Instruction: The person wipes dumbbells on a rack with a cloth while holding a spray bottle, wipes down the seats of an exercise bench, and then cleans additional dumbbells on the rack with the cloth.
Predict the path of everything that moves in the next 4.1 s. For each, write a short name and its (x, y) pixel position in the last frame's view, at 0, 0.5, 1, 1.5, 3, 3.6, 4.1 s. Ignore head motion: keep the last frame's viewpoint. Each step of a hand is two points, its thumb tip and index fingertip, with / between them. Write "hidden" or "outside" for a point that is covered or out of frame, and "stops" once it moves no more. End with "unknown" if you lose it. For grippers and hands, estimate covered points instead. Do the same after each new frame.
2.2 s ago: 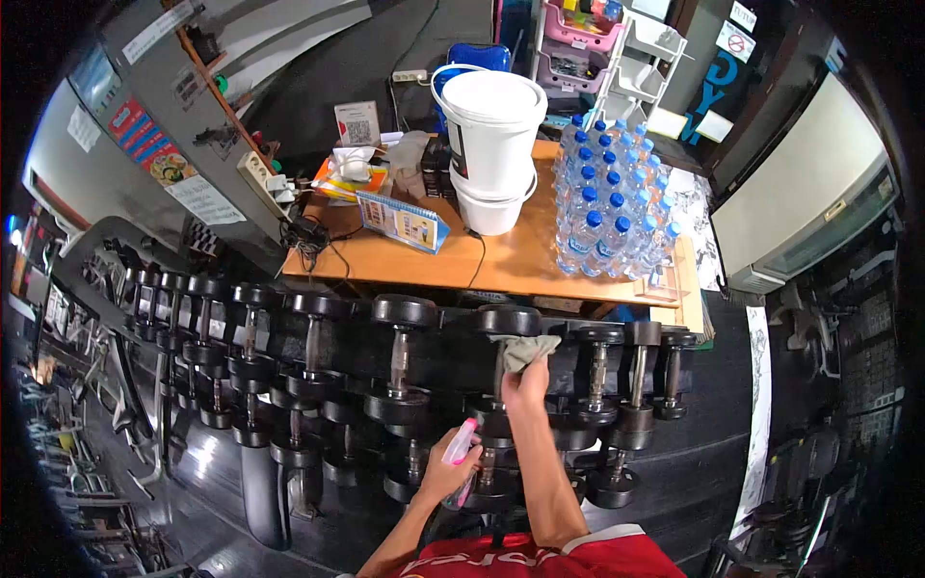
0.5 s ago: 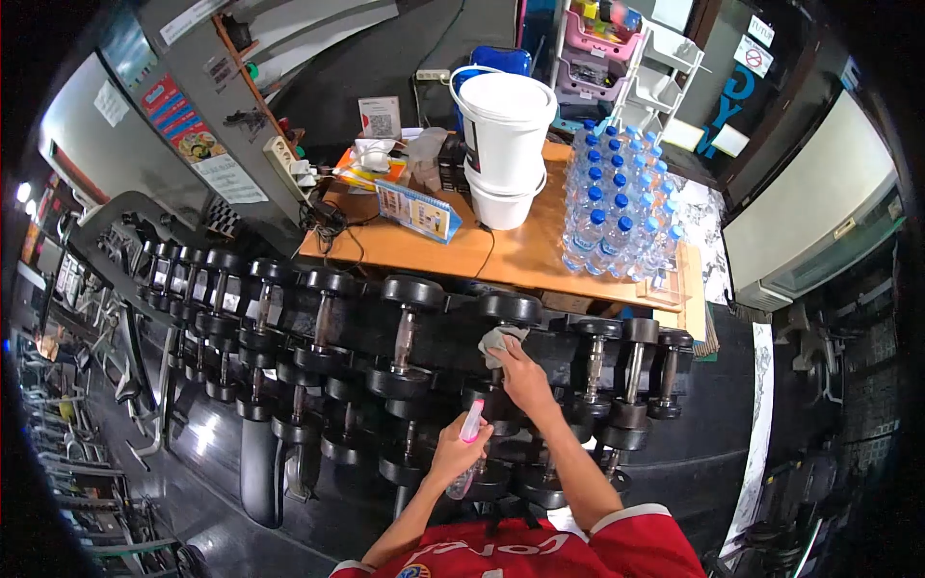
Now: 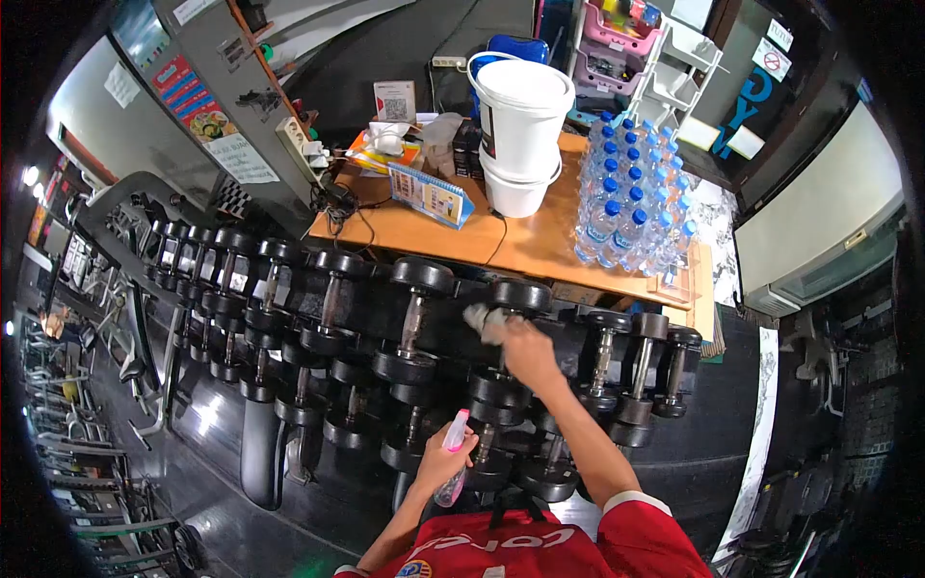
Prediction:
gray cleaning cloth: (487, 322) (494, 353) (469, 371) (513, 378) (472, 371) (514, 420) (514, 422)
pink and white spray bottle: (452, 454) (452, 451) (455, 447) (452, 444) (436, 465) (431, 460) (400, 455)
left hand: (476, 437)/(471, 435) (475, 439)/(471, 435) (476, 436)/(473, 430) (473, 434)/(470, 427) (451, 451)/(445, 443) (448, 449)/(444, 441) (419, 446)/(417, 437)
right hand: (512, 342)/(497, 330) (499, 355)/(491, 350) (499, 374)/(486, 364) (536, 377)/(524, 365) (453, 391)/(453, 386) (529, 413)/(527, 400) (520, 415)/(515, 404)

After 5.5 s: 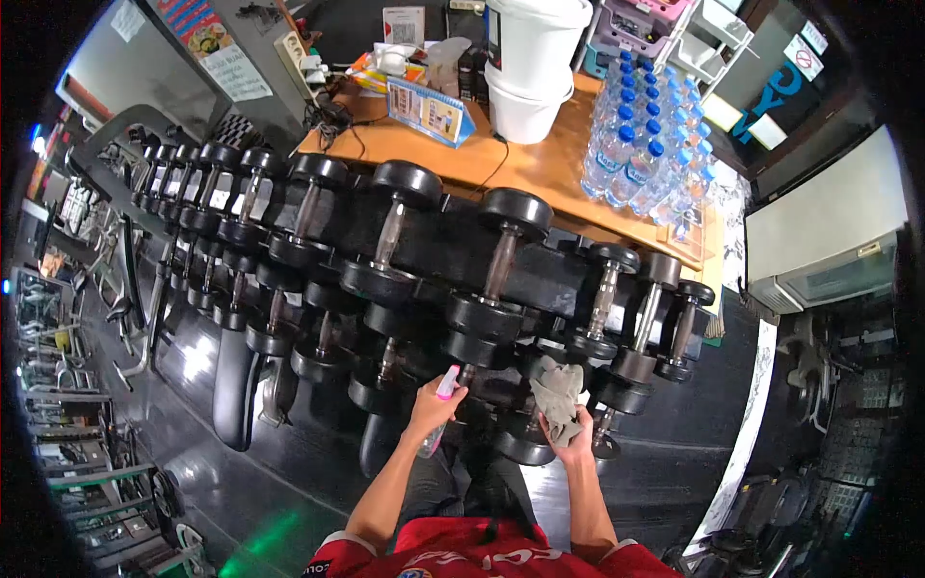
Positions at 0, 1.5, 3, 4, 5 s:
gray cleaning cloth: (556, 394) (514, 366) (438, 326) (481, 384) (536, 390)
pink and white spray bottle: (438, 407) (451, 434) (443, 437) (421, 451) (430, 449)
left hand: (466, 390)/(457, 392) (469, 423)/(467, 421) (461, 434)/(460, 428) (438, 448)/(438, 440) (450, 439)/(446, 439)
right hand: (575, 404)/(561, 394) (505, 374)/(516, 361) (472, 339)/(470, 328) (490, 382)/(485, 371) (553, 404)/(546, 391)

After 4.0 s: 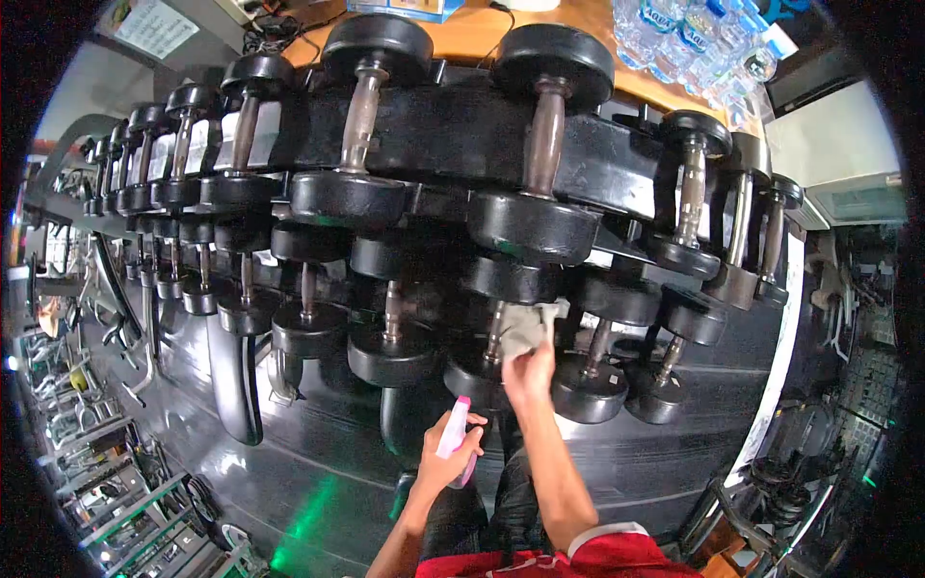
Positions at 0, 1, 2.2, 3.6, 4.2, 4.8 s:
gray cleaning cloth: (526, 328) (602, 327) (467, 331) (498, 337) (473, 359) (523, 379)
pink and white spray bottle: (457, 439) (468, 431) (448, 440) (466, 451) (479, 456) (467, 486)
left hand: (480, 430)/(478, 420) (494, 413)/(488, 413) (469, 425)/(464, 422) (485, 435)/(481, 434) (496, 439)/(491, 436) (484, 471)/(479, 469)
right hand: (537, 323)/(529, 309) (628, 346)/(615, 328) (462, 350)/(454, 339) (510, 352)/(504, 335) (484, 377)/(465, 361) (531, 389)/(518, 373)

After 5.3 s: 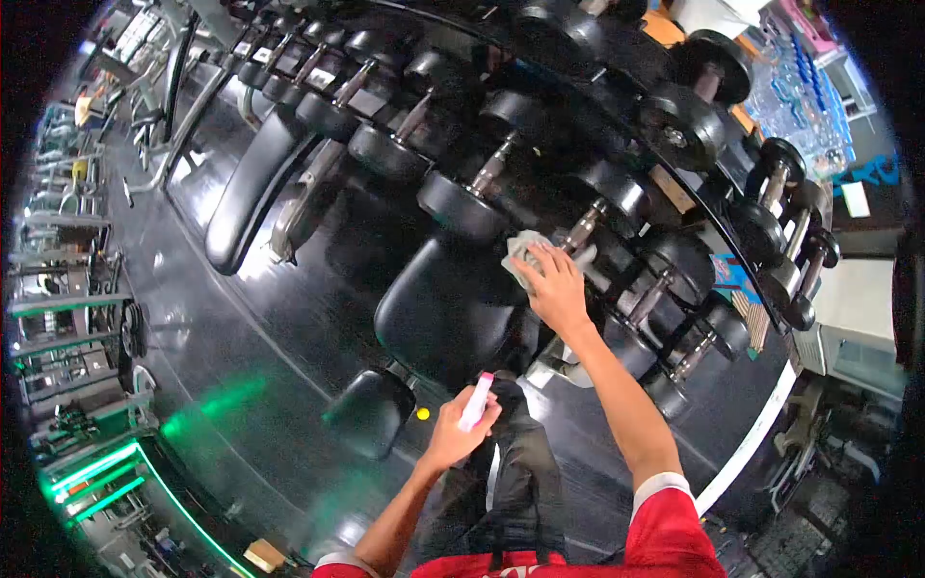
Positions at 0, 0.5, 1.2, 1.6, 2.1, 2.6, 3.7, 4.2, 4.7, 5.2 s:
gray cleaning cloth: (529, 257) (524, 254) (565, 271) (529, 253) (485, 470) (466, 543) (529, 323) (517, 319) (513, 311) (510, 289)
pink and white spray bottle: (473, 410) (473, 401) (509, 387) (446, 444) (314, 534) (276, 557) (411, 365) (372, 346) (373, 352) (355, 346)
left hand: (498, 406)/(492, 400) (499, 394)/(493, 388) (528, 375)/(525, 369) (466, 436)/(465, 429) (330, 534)/(329, 523) (295, 561)/(291, 556) (429, 381)/(429, 376) (388, 360)/(388, 355) (391, 364)/(391, 359) (371, 359)/(373, 353)
right hand: (534, 284)/(519, 262) (515, 285)/(503, 276) (541, 296)/(537, 270) (517, 280)/(508, 267) (509, 476)/(506, 456) (490, 558)/(488, 532) (548, 332)/(547, 318) (533, 332)/(535, 320) (533, 322)/(534, 303) (529, 294)/(526, 280)

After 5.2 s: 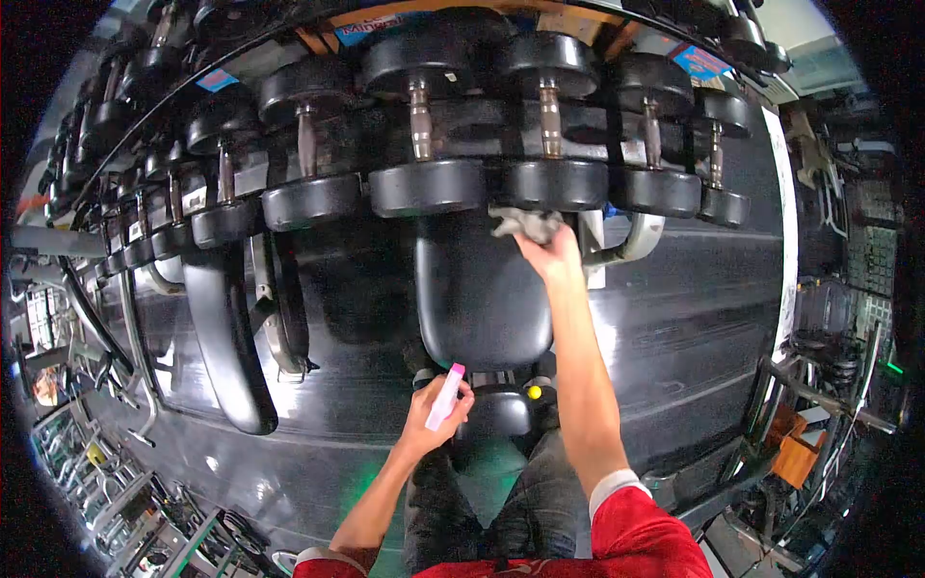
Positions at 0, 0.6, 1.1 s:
gray cleaning cloth: (529, 224) (512, 213) (728, 367)
pink and white spray bottle: (445, 402) (454, 414) (556, 535)
left hand: (471, 400)/(466, 392) (481, 412)/(477, 404) (586, 520)/(575, 503)
right hand: (551, 214)/(536, 204) (530, 218)/(522, 206) (746, 373)/(739, 357)

